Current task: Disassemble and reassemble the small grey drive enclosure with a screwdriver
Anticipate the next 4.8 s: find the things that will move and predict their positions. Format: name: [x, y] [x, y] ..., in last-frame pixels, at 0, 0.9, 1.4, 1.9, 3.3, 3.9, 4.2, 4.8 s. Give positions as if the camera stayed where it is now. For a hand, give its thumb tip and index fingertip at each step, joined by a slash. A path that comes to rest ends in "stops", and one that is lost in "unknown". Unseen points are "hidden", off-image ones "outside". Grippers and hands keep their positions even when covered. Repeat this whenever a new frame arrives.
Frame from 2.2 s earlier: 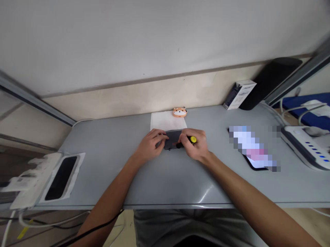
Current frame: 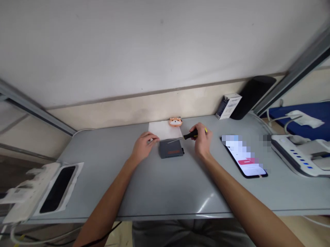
black and yellow screwdriver: [192, 134] [198, 129] [185, 140] [180, 150] [193, 131] [194, 130] [193, 131] [194, 146]
grey enclosure sleeve with red logo: [171, 148] [171, 153] [161, 157] stops
left hand: [159, 137]/[159, 139] [165, 152]/[164, 146] [157, 143]/[166, 146] [158, 144]/[164, 147] [155, 131]/[156, 131] [156, 130]/[158, 132] [156, 131]/[158, 131] [155, 163]/[159, 145]
right hand: [196, 124]/[191, 132] [203, 120]/[198, 128] [186, 129]/[185, 140] [177, 139]/[179, 150] [198, 120]/[192, 128] [199, 120]/[194, 127] [198, 121]/[193, 128] [188, 137]/[195, 147]

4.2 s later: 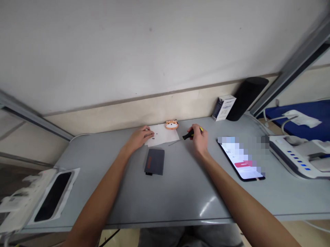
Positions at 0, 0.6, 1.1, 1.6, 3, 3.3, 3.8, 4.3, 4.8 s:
black and yellow screwdriver: [189, 135] [188, 151] [181, 158] [181, 157] [173, 154] [183, 149] [182, 149] [177, 151] [182, 147]
grey enclosure sleeve with red logo: [155, 161] [157, 162] [165, 162] [169, 161] [171, 161] [179, 158] [182, 159] stops
green circuit board: hidden hidden hidden hidden [161, 157] [166, 159] stops
left hand: [153, 135]/[155, 136] [152, 169]/[155, 149] [160, 170]/[161, 151] [168, 175]/[166, 146] [157, 161]/[161, 156] [154, 160]/[155, 158] [156, 160]/[158, 158] [158, 167]/[162, 163] [159, 156]/[161, 157]
right hand: [193, 125]/[188, 132] [182, 142]/[190, 152] [175, 148]/[184, 158] [175, 147]/[184, 156] [170, 147]/[175, 157] [180, 139]/[183, 150] [180, 139]/[182, 150] [172, 144]/[176, 155] [182, 136]/[180, 147]

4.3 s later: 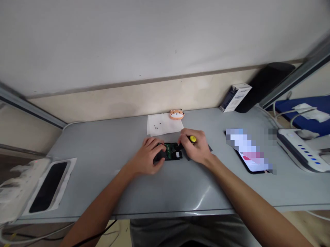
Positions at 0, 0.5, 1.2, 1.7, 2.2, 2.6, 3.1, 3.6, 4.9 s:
black and yellow screwdriver: [186, 141] [192, 137] [190, 136] [189, 139] [180, 131] [183, 132] [183, 129] [187, 130] [187, 132]
left hand: [162, 158]/[165, 154] [163, 147]/[164, 148] [171, 139]/[172, 135] [171, 159]/[174, 149] [173, 158]/[174, 150] [173, 157]/[173, 153] [172, 158]/[171, 154] [172, 158]/[171, 150] [173, 158]/[172, 149]
right hand: [181, 134]/[184, 146] [192, 126]/[190, 137] [188, 124]/[191, 135] [189, 127]/[191, 138] [184, 123]/[177, 122] [189, 118]/[185, 125] [190, 114]/[182, 123] [194, 114]/[185, 128] [193, 117]/[185, 130]

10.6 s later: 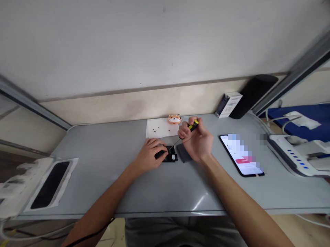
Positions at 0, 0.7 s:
black and yellow screwdriver: [187, 132] [198, 127]
left hand: [167, 152]/[167, 154] [166, 130]/[166, 131]
right hand: [200, 113]/[192, 126] [213, 109]/[201, 121]

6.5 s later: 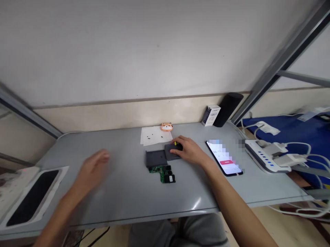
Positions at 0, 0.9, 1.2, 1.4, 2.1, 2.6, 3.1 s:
black and yellow screwdriver: [180, 145] [184, 145] [183, 159] [179, 176] [174, 152] stops
grey enclosure sleeve with red logo: [173, 152] [176, 150] [179, 146] stops
green circuit board: [164, 173] [164, 173] [164, 173] [163, 175] [159, 152] [159, 152] [159, 155]
right hand: [172, 149]/[171, 145] [178, 144]/[174, 144] [171, 166]/[168, 161] [167, 190]/[163, 175] [164, 158]/[157, 151] [163, 159]/[157, 151] [164, 163]/[160, 155]

